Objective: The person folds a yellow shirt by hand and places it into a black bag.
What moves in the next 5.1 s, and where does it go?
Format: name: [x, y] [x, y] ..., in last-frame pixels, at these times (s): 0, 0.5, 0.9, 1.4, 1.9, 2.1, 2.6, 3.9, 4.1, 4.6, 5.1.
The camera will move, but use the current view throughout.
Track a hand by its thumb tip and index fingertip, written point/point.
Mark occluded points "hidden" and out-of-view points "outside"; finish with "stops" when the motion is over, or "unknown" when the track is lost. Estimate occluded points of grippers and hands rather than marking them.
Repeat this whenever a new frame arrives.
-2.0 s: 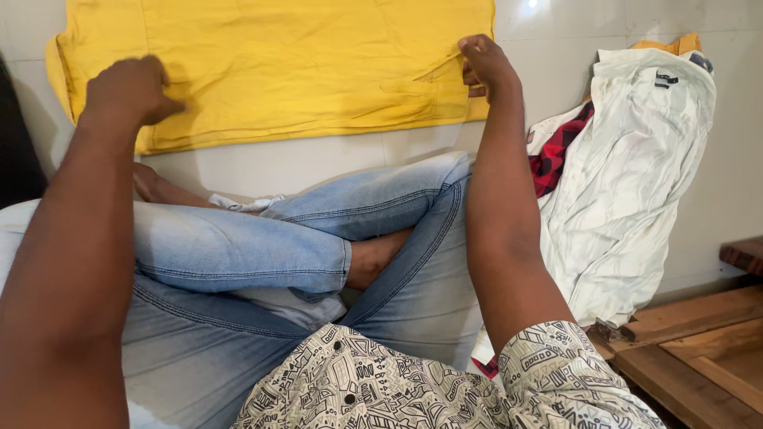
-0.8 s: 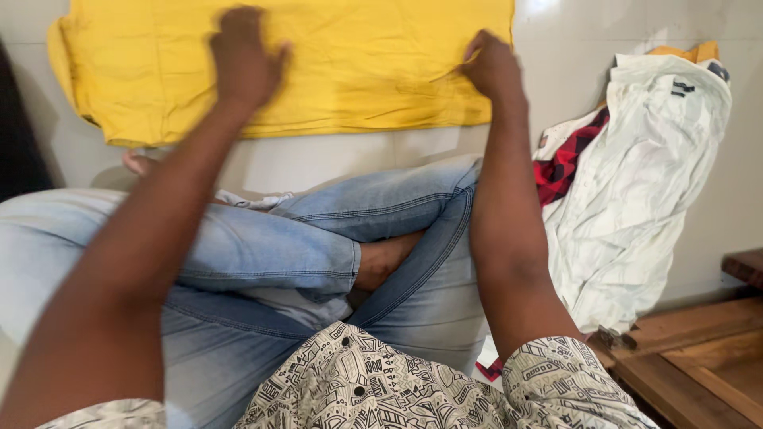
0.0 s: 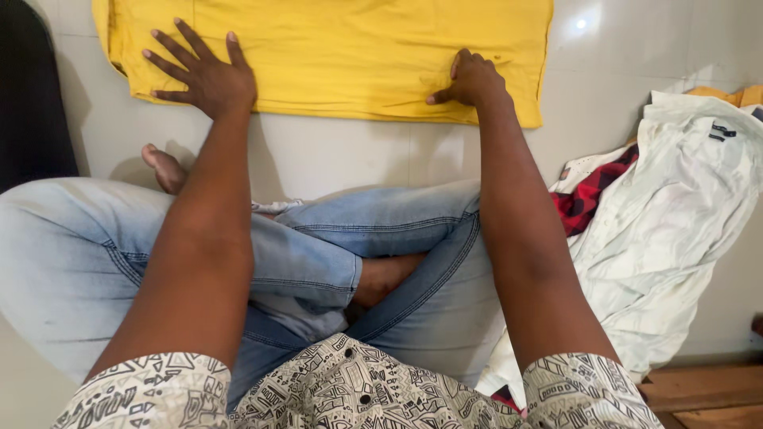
yellow shirt: [328, 42] [323, 32] [327, 40] [344, 35] [345, 39] [345, 43] [349, 38] [325, 55] [315, 50] [322, 45] [343, 87]
left hand: [231, 33]/[175, 19] [238, 39]/[172, 25] [311, 51]/[265, 21] [310, 58]/[254, 31] [311, 60]/[256, 31] [313, 62]/[256, 31] [388, 84]/[367, 32] outside outside outside [193, 47]/[179, 42]
right hand: [431, 104]/[459, 73] [432, 112]/[459, 90] [421, 121]/[445, 95] [429, 115]/[451, 98] [457, 93]/[474, 92] [455, 101]/[475, 109] [500, 21]/[511, 32] [517, 27]/[530, 19] [527, 7]/outside [538, 0]/outside [520, 94]/[523, 87]

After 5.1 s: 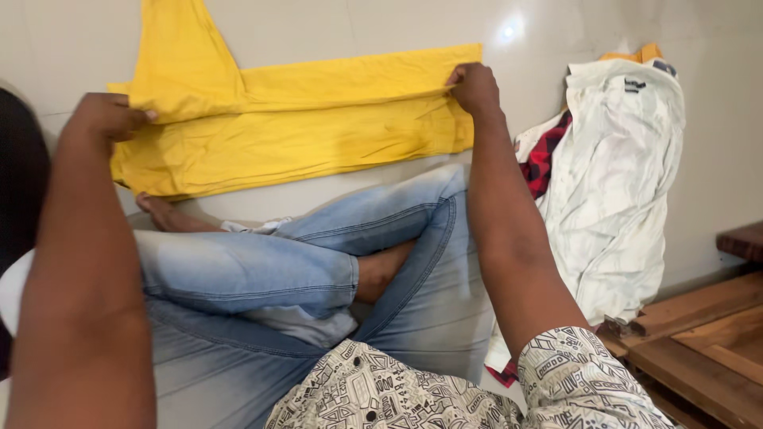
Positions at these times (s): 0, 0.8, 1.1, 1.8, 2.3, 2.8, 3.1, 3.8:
yellow shirt: [292, 119] [307, 119] [301, 122] [288, 117] [275, 102] [270, 100] [291, 107] [301, 108]
left hand: [152, 113]/[140, 112] [124, 85]/[135, 66] [129, 98]/[131, 75] [131, 91]/[111, 74] [256, 100]/[238, 61] [251, 95]/[232, 54] [262, 102]/[244, 62] [134, 70]/[112, 67]
right hand: [452, 91]/[452, 84] [465, 95]/[465, 89] [464, 102]/[463, 95] [466, 67]/[468, 65] [351, 78]/[355, 39] [446, 41]/[460, 9] [400, 83]/[413, 48] [344, 127]/[353, 94]

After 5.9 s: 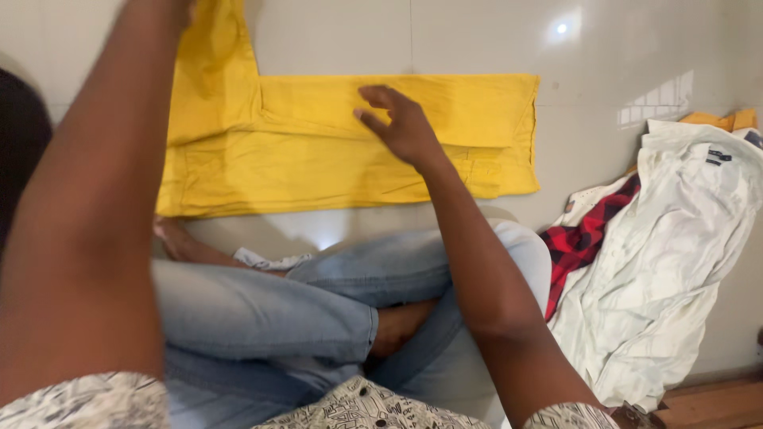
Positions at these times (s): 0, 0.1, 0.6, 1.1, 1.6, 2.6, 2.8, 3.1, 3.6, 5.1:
yellow shirt: hidden [322, 146] [340, 146] [328, 147] [330, 156] [322, 140] [324, 141] [323, 141] [327, 142] [321, 159]
right hand: [356, 114]/[362, 91] [372, 103]/[373, 86] [393, 133]/[397, 129] [393, 188]/[377, 147] [403, 198]/[393, 152] [439, 171]/[440, 142] [444, 143]/[449, 124] [436, 149]/[439, 139] [418, 169]/[425, 158] [415, 232]/[393, 203]

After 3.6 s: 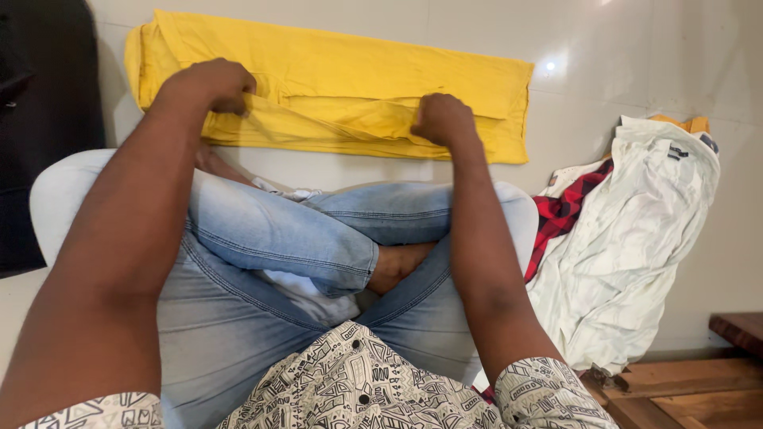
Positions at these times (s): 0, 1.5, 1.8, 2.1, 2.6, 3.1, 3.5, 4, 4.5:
yellow shirt: [331, 92] [325, 98] [324, 91] [324, 91] [317, 93] [324, 79] [318, 65] [318, 67] [311, 56]
left hand: [241, 116]/[248, 94] [192, 68]/[204, 57] [228, 50]/[216, 32] [215, 55]/[207, 37] [161, 40]/[157, 24] [336, 74]/[305, 31] [231, 7]/outside [364, 57]/[345, 14] [265, 19]/outside
right hand: [418, 129]/[426, 119] [412, 166]/[394, 135] [474, 71]/[496, 38] [474, 83]/[475, 71] [495, 79]/[492, 74] [416, 76]/[441, 40] [426, 49]/[454, 15] [366, 56]/[380, 16] [466, 39]/[495, 14]

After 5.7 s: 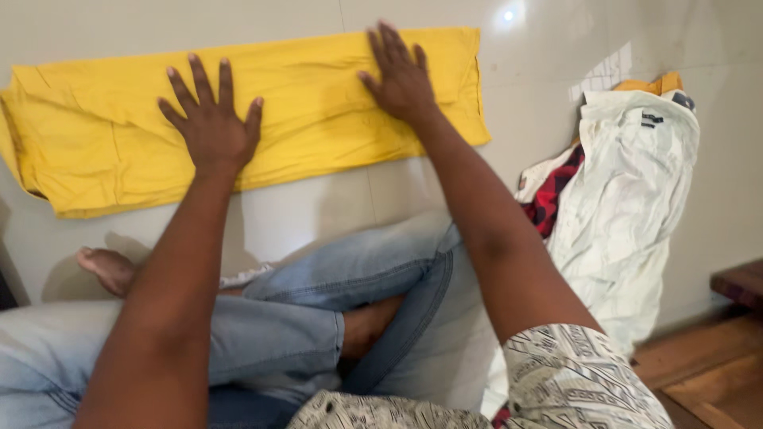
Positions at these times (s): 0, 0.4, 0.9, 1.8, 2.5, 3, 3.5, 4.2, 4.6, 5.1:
yellow shirt: [253, 116] [247, 120] [256, 114] [256, 117] [247, 117] [240, 117] [261, 133] [266, 126] [263, 130] [244, 137]
left hand: [260, 102]/[223, 63] [259, 103]/[224, 62] [261, 101]/[222, 59] [314, 134]/[289, 86] [191, 117]/[148, 79] [190, 116]/[147, 77] [219, 126]/[170, 92] [358, 164]/[329, 105] [356, 176]/[329, 112] [364, 131]/[335, 93]
right hand: [363, 79]/[375, 37] [432, 53]/[459, 20] [386, 90]/[407, 39] [385, 96]/[403, 48] [276, 157]/[270, 105] [392, 120]/[391, 77] [449, 81]/[444, 68] [473, 98]/[500, 99] [462, 108]/[468, 103] [450, 88]/[455, 54]

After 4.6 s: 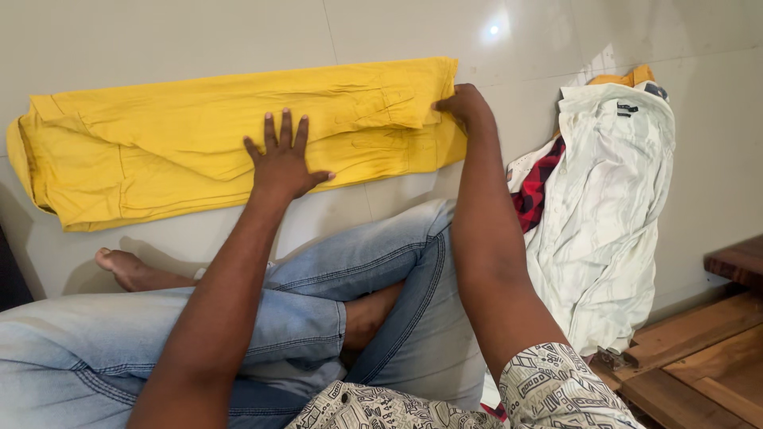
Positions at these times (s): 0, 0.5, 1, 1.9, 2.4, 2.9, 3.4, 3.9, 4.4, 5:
yellow shirt: [244, 137] [224, 142] [173, 148] [173, 150] [169, 149] [177, 147] [172, 148] [174, 144] [158, 150] [153, 146]
left hand: [334, 174]/[305, 116] [335, 130]/[308, 97] [248, 104]/[282, 97] [231, 128]/[256, 116] [240, 120]/[253, 123] [220, 118]/[239, 125] [281, 155]/[260, 154] [225, 134]/[228, 130] [222, 99]/[184, 66] [224, 91]/[154, 83]
right hand: [433, 107]/[440, 102] [416, 87]/[418, 56] [337, 60]/[329, 53] [296, 107]/[305, 69] [287, 124]/[288, 86] [262, 177]/[240, 147] [268, 135]/[270, 129] [256, 201]/[238, 158] [259, 228]/[240, 196] [260, 216]/[240, 189]

